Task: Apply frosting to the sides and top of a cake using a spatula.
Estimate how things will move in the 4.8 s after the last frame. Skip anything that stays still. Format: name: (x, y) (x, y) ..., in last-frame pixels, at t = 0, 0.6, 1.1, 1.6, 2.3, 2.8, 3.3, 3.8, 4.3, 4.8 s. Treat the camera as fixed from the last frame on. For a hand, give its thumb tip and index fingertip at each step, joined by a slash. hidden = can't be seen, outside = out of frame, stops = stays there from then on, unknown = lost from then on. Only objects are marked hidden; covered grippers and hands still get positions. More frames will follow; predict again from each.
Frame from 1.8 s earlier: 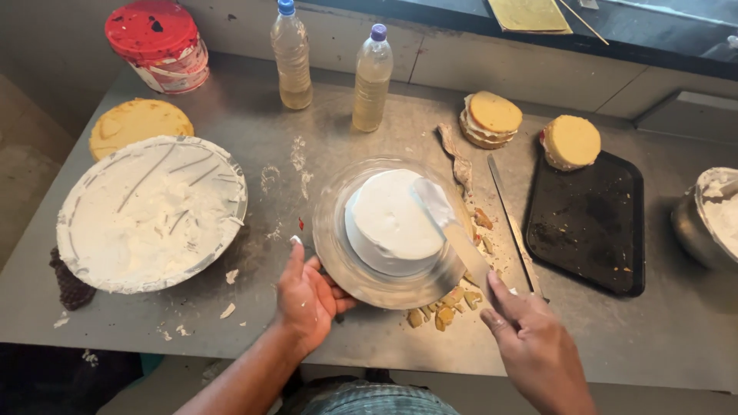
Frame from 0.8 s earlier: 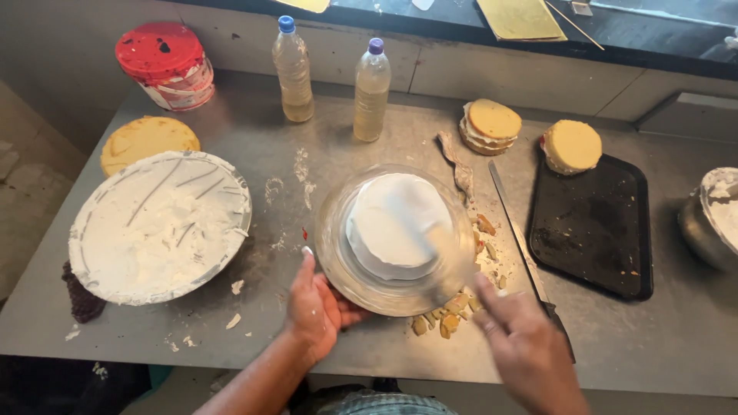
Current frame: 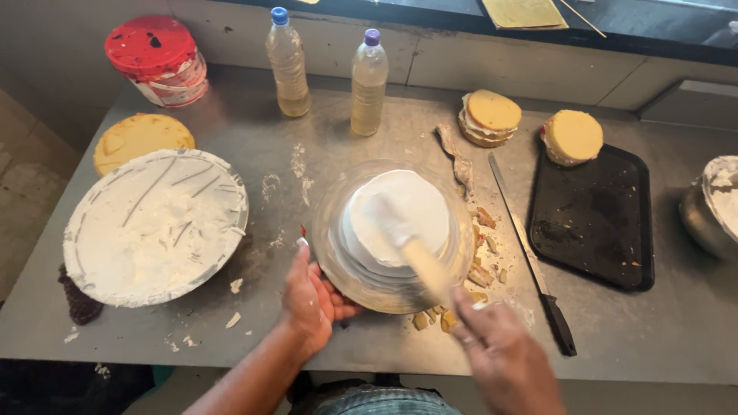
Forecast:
long metal icing spatula: (427, 267) (416, 279) (321, 299) (276, 295) hidden hidden (581, 352) (528, 321) (520, 323) (520, 329)
round metal cake turntable: (392, 236) (392, 240) (413, 231) (413, 231) (413, 231) (401, 232) (408, 236) (410, 247) stops
white frosted cake: (395, 220) (397, 228) (418, 215) (418, 215) (418, 215) (407, 216) (411, 216) (417, 232) stops
left hand: (299, 242)/(350, 257) (305, 253)/(362, 270) (142, 323)/(199, 315) (73, 310)/(148, 294) (294, 273)/(305, 272) (349, 185)/(351, 196) (339, 205)/(343, 220) outside/(514, 363) (520, 373)/(529, 402) outside/(539, 380)
right hand: (453, 329)/(457, 283) (442, 340)/(443, 292) (365, 358)/(354, 310) (331, 343)/(306, 311) unknown

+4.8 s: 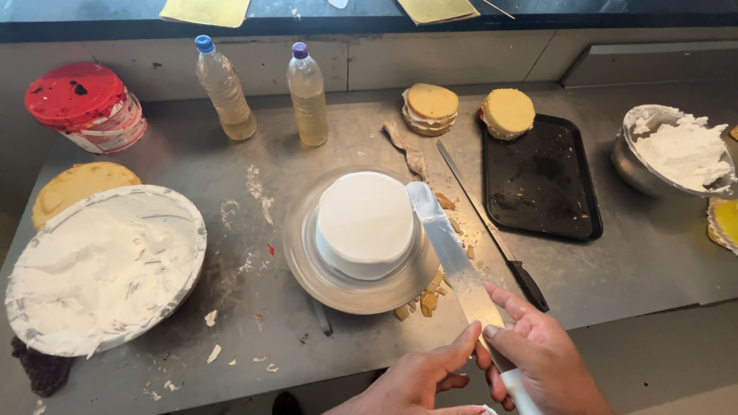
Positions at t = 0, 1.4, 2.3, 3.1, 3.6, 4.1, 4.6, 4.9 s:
long metal icing spatula: (470, 292) (492, 290) hidden (304, 220) (314, 222) (328, 208) (319, 217) (299, 204)
round metal cake turntable: (362, 241) (362, 241) (330, 237) (332, 234) (327, 236) (336, 229) (332, 230) (337, 233)
white frosted cake: (366, 224) (366, 224) (329, 219) (326, 218) (325, 220) (336, 213) (332, 216) (341, 219)
left hand: (484, 412)/(488, 330) (345, 322)/(363, 326) (315, 289)/(343, 289) (271, 261)/(283, 266) (275, 267)/(284, 273) (264, 238)/(267, 236) (264, 245)/(266, 244) (283, 261)/(293, 263)
right hand: (492, 330)/(486, 294) (515, 337)/(502, 320) unknown

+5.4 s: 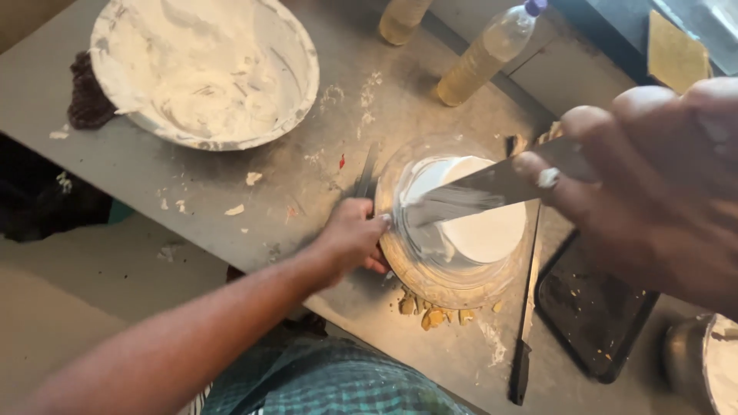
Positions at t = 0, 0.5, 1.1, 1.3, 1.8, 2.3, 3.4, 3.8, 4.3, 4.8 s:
long metal icing spatula: (507, 182) (514, 190) (524, 221) (519, 212) (507, 202) (497, 191) (544, 234) (552, 247) (580, 290) hidden
left hand: (389, 209)/(391, 220) (386, 194)/(388, 201) (380, 180)/(381, 178) (391, 212)/(390, 218) (392, 211)/(393, 214) (387, 206)/(392, 207) (373, 183)/(410, 222) (368, 184)/(410, 222) (344, 189)/(395, 223) (120, 122)/(134, 132)
right hand: (592, 216)/(531, 165) (584, 204)/(533, 166) (594, 222)/(550, 190) (607, 242)/(547, 205) (616, 222)/(546, 173) (603, 231)/(548, 186) (633, 270)/(581, 213) (635, 266)/(590, 223) (662, 321)/(642, 293) unknown

